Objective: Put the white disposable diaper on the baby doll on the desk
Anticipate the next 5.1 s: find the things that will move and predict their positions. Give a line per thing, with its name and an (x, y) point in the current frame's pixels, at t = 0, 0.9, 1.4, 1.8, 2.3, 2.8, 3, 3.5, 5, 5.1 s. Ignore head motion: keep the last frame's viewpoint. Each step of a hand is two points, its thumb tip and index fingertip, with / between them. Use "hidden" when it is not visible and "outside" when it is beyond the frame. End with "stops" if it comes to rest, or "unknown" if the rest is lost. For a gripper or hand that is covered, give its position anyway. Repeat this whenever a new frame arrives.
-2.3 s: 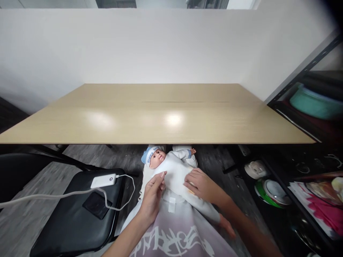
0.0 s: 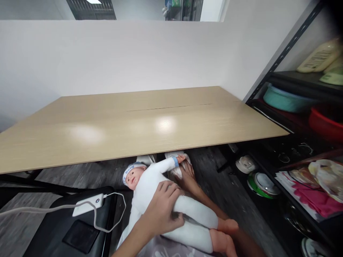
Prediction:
baby doll in white outfit: (160, 198) (160, 199) (159, 199) (171, 198) (172, 154) (167, 141) (165, 128) (162, 106) (158, 100) (158, 100)
white disposable diaper: (177, 167) (183, 182) (183, 182) (183, 182) (183, 182) (183, 182) hidden hidden (181, 178) (181, 180)
left hand: (178, 214)/(185, 198) (180, 219)/(183, 205) (183, 220)/(184, 206) (148, 221)/(142, 206) (147, 147)/(146, 140) (141, 135)/(136, 132) (141, 123)/(138, 121) (142, 107)/(138, 104) (179, 166)/(180, 169) (179, 169)/(180, 167)
right hand: (176, 174)/(178, 160) (195, 162)/(192, 158) (163, 173)/(161, 169) (175, 161)/(170, 153) (188, 137)/(190, 135) (186, 129)/(186, 126) (181, 118)/(182, 117) (174, 103)/(176, 101) unknown

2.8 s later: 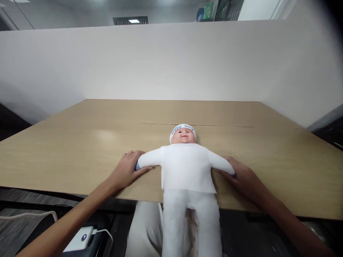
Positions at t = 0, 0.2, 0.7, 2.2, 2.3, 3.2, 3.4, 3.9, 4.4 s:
baby doll in white outfit: (188, 182) (186, 156) (183, 122) (182, 117) stops
white disposable diaper: (191, 232) hidden hidden (199, 240) (201, 248) (188, 219) (187, 217) (184, 200) (185, 200)
left hand: (151, 167)/(146, 158) (155, 146)/(152, 140) (159, 120)/(155, 116) (209, 253)/(205, 243) outside/(207, 244) (185, 220)/(185, 207) (186, 229)/(187, 220) (164, 150)/(181, 137) (191, 155)/(198, 154)
right hand: (220, 169)/(218, 162) (210, 146)/(211, 143) (200, 121)/(203, 117) unknown

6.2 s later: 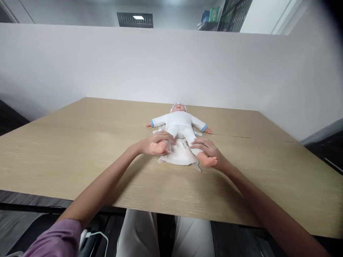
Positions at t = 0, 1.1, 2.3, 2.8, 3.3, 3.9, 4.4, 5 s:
baby doll in white outfit: (180, 126) (178, 137) stops
white disposable diaper: (180, 153) (180, 153) (178, 145) (180, 148) (179, 151) (178, 149) (178, 146) (175, 148)
left hand: (171, 154)/(177, 146) (171, 164)/(174, 149) (173, 130)/(167, 136) (189, 132)/(187, 130) (195, 146)/(191, 135) (191, 144)/(190, 130) (157, 143)/(155, 141) (154, 136)/(151, 142)
right hand: (200, 153)/(191, 148) (194, 158)/(188, 150) (189, 133)/(188, 136) (200, 148)/(205, 149) (201, 139)/(204, 144) (190, 148)/(185, 136) (187, 141)/(184, 134) (168, 137)/(174, 136)

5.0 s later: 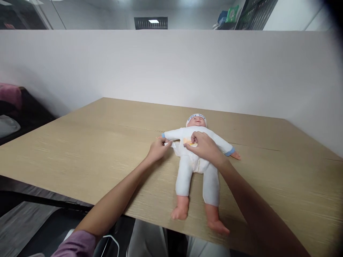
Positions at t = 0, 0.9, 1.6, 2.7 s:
left hand: (172, 142)/(168, 148) (187, 138)/(181, 136) (200, 169)/(188, 167) (194, 163)/(184, 154)
right hand: (187, 144)/(195, 143) (199, 139)/(203, 140) (203, 169)/(208, 175) (207, 165)/(215, 164)

